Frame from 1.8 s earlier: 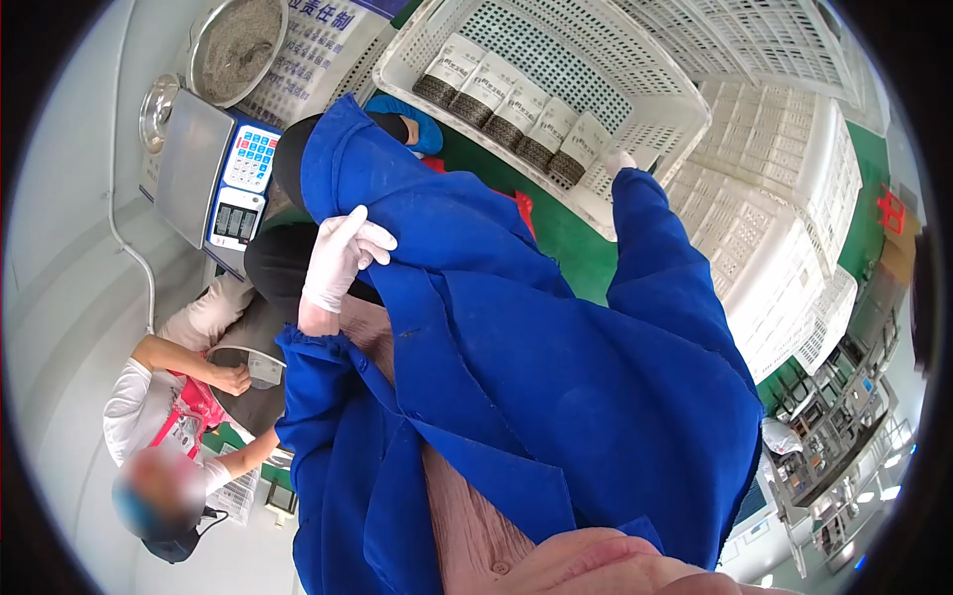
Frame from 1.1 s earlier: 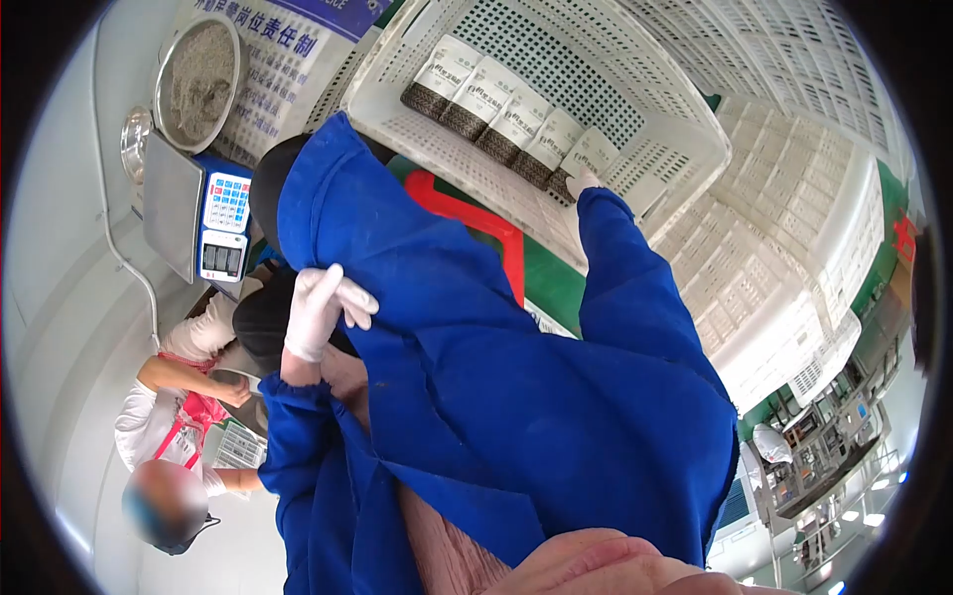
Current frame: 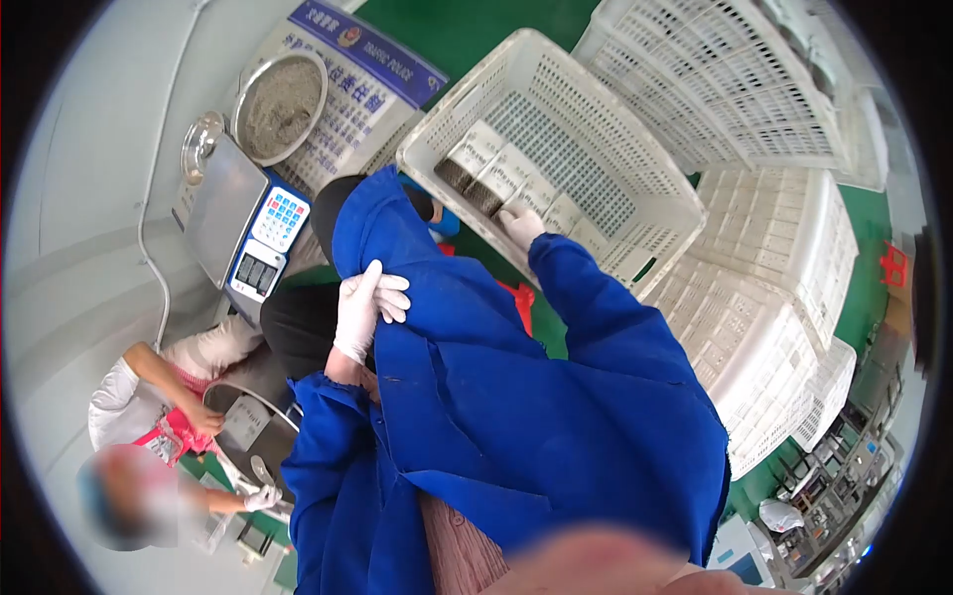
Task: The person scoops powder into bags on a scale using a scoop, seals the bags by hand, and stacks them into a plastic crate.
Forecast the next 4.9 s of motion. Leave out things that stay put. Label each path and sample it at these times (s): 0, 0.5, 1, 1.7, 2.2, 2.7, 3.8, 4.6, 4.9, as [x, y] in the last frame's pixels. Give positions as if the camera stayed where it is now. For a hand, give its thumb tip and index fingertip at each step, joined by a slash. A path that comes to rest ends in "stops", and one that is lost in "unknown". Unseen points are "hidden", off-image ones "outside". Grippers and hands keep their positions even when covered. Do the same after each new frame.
metal scoop: hidden hidden [258, 147] [258, 147] [258, 147] [270, 139] [170, 142] [142, 181] [270, 135]
left hand: [375, 262]/[402, 287] [338, 292]/[360, 290] [347, 283]/[347, 270] [345, 296]/[339, 289] [311, 297]/[329, 285] [311, 291]/[327, 283] [308, 290]/[322, 284] [302, 295]/[318, 286] [297, 288]/[310, 280]
right hand: [503, 212]/[503, 209] [291, 296]/[281, 282] [299, 314]/[297, 310] [299, 313]/[301, 308] [273, 234]/[263, 208] [264, 135]/[266, 126] [164, 95]/[162, 116] [123, 147]/[132, 157] [239, 129]/[254, 118]

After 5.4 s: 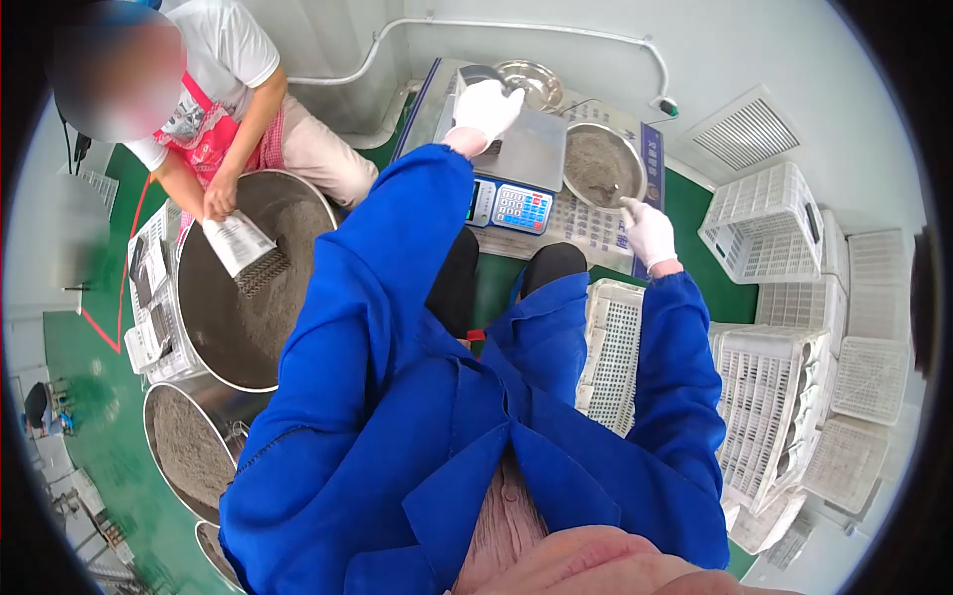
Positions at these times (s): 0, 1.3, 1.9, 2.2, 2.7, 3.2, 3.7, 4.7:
white pouch of powder with dark base: [482, 92] [607, 311] [596, 322] [597, 327] [605, 325] [680, 340] [636, 333] [622, 320]
left hand: [522, 95]/[501, 87] [603, 328]/[620, 305] [610, 335]/[613, 331] [596, 329]/[608, 328] [631, 334]/[635, 327] [583, 274]/[582, 280] [582, 322]/[580, 345] [577, 305]/[577, 332]
right hand: [624, 210]/[624, 201] [649, 342]/[649, 335] [631, 356]/[633, 340] [665, 360]/[664, 354] [649, 347]/[657, 346] [737, 355]/[727, 340] [651, 310]/[660, 310] [592, 324]/[595, 323]

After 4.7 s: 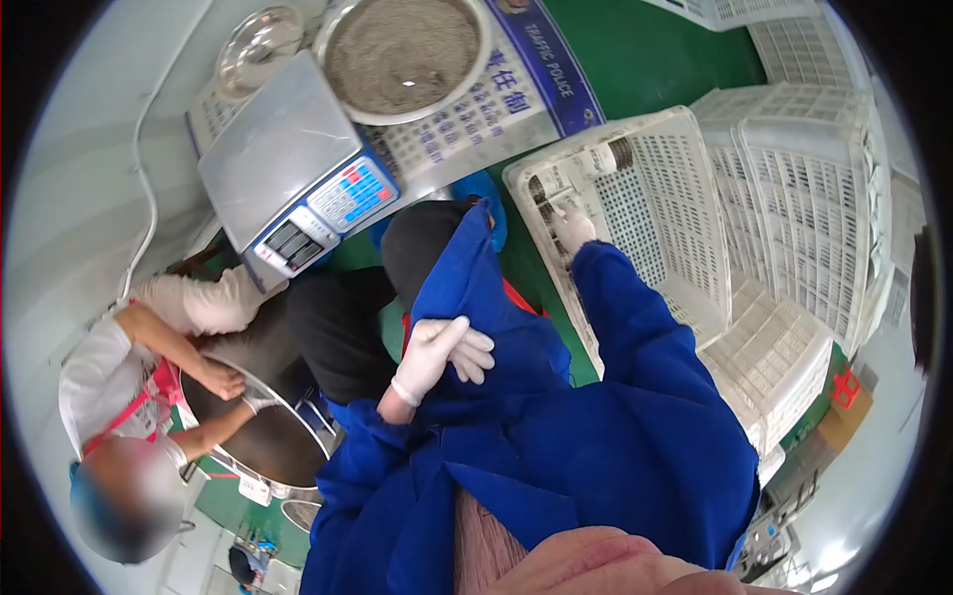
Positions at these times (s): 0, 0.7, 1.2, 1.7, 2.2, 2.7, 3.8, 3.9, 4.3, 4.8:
metal scoop: [408, 89] [408, 89] [408, 89] [408, 89] [408, 89] [408, 89] [408, 89] [408, 89] [408, 89] [353, 88]
left hand: [462, 318]/[487, 346] [376, 346]/[402, 350] [392, 303]/[410, 296] [395, 296]/[417, 287] [397, 311]/[415, 305] [388, 315]/[408, 309] [374, 313]/[397, 305] [373, 318]/[396, 311] [390, 316]/[410, 309] [389, 308]/[410, 302]
right hand: [555, 215]/[561, 205] [370, 361]/[345, 347] [377, 340]/[361, 321] [382, 334]/[367, 318] [388, 329]/[370, 313] [388, 331]/[368, 320] [374, 313]/[358, 296] [379, 260]/[362, 232] [410, 93]/[420, 55] [360, 72]/[363, 66]

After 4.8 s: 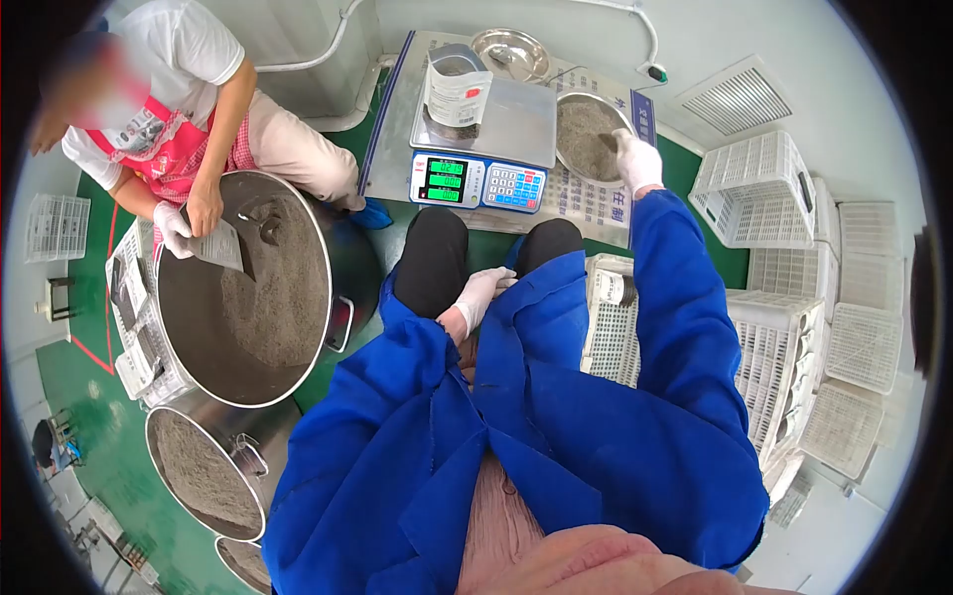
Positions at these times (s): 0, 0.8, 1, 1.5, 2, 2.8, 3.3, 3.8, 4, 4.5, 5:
metal scoop: [609, 141] [446, 51] [467, 51] [554, 63] [591, 159] [599, 164] stops
white pouch of powder with dark base: [456, 92] [456, 92] [456, 92] [456, 92] [456, 92] [533, 166] [617, 295] [606, 295] [601, 304] [597, 311] [605, 325]
left hand: [502, 268]/[516, 276] [494, 261]/[507, 265] [496, 261]/[509, 265] [499, 264]/[513, 271] [496, 172]/[475, 150] [539, 195]/[537, 184] [618, 326]/[632, 322] [595, 307]/[603, 296] [590, 310]/[610, 306] [586, 327]/[600, 316] [629, 338]/[644, 336]
right hand: [623, 140]/[619, 138] [458, 35]/[456, 48] [499, 13]/[488, 28] [603, 57]/[582, 58] [598, 164]/[597, 156] [615, 348]/[593, 303] [664, 332]/[664, 312] [656, 335]/[656, 328] [665, 338]/[665, 324] [657, 349]/[658, 337] [654, 351]/[660, 347]

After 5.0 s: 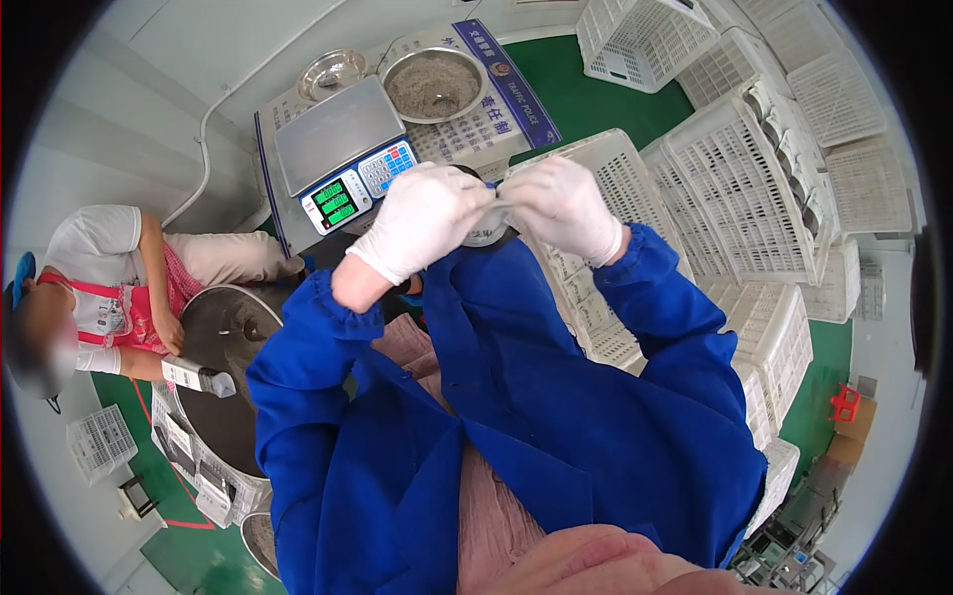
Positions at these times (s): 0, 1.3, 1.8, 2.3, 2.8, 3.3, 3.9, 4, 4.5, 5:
white pouch of powder with dark base: [490, 219] [575, 217] [575, 219] [575, 219] [570, 218] [573, 211] [581, 228] [579, 228] [582, 214] [582, 214]
left hand: [473, 209]/[486, 197] [480, 209]/[496, 232] [476, 212]/[493, 236] [482, 212]/[500, 232] [498, 204]/[515, 213] [499, 211]/[516, 220] [497, 211]/[514, 218] [498, 210]/[514, 218] [498, 203]/[517, 214] [475, 221]/[493, 229]
right hand: [514, 203]/[512, 195] [558, 234]/[566, 228] [544, 253]/[548, 254] [551, 250]/[556, 237] [549, 243]/[552, 228] [551, 231]/[553, 213] [557, 232]/[561, 231] [554, 229]/[560, 226] [543, 251]/[550, 249] [552, 213]/[549, 208]

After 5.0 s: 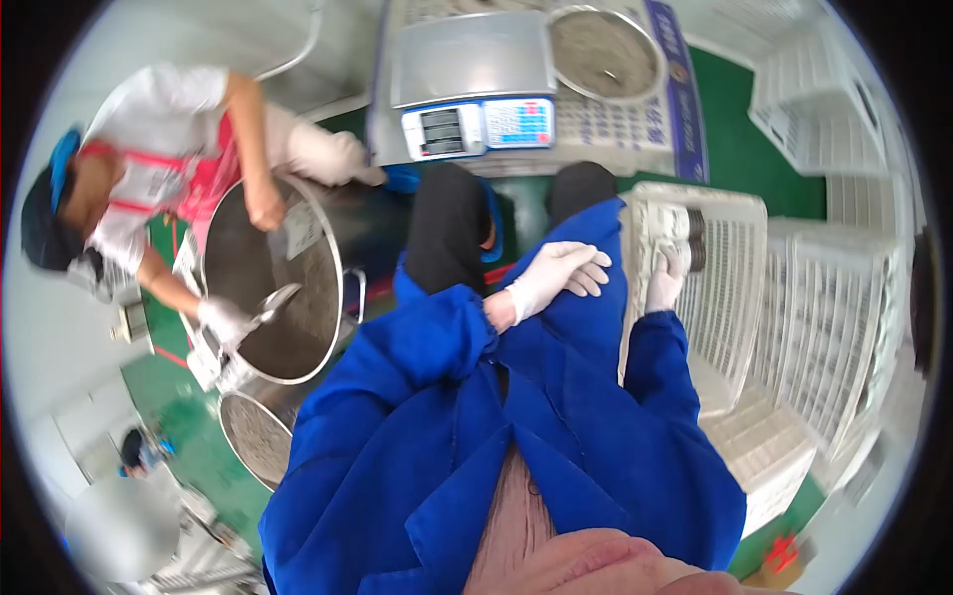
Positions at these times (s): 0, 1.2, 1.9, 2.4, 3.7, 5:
left hand: [591, 248]/[604, 265] [499, 217]/[514, 226] [505, 221]/[513, 229] [509, 223]/[515, 230] stops

